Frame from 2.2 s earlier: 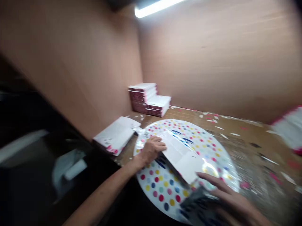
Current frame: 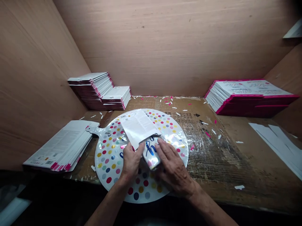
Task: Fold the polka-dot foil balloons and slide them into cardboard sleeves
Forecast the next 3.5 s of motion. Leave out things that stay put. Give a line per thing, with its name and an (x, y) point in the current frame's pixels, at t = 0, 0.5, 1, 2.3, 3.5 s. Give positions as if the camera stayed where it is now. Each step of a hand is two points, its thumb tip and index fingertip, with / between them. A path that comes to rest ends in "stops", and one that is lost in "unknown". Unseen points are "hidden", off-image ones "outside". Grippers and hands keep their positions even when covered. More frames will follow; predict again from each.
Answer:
white cardboard sleeve: (139, 127) (136, 127) (149, 138) (171, 162) (166, 155)
folded polka-dot foil balloon: (152, 151) (146, 164) hidden hidden hidden
left hand: (145, 142)/(142, 140) (125, 139)/(151, 137) (139, 142)/(165, 143) (170, 163)/(170, 153) (163, 173)/(159, 173)
right hand: (154, 163)/(156, 141) (151, 164)/(142, 151) unknown

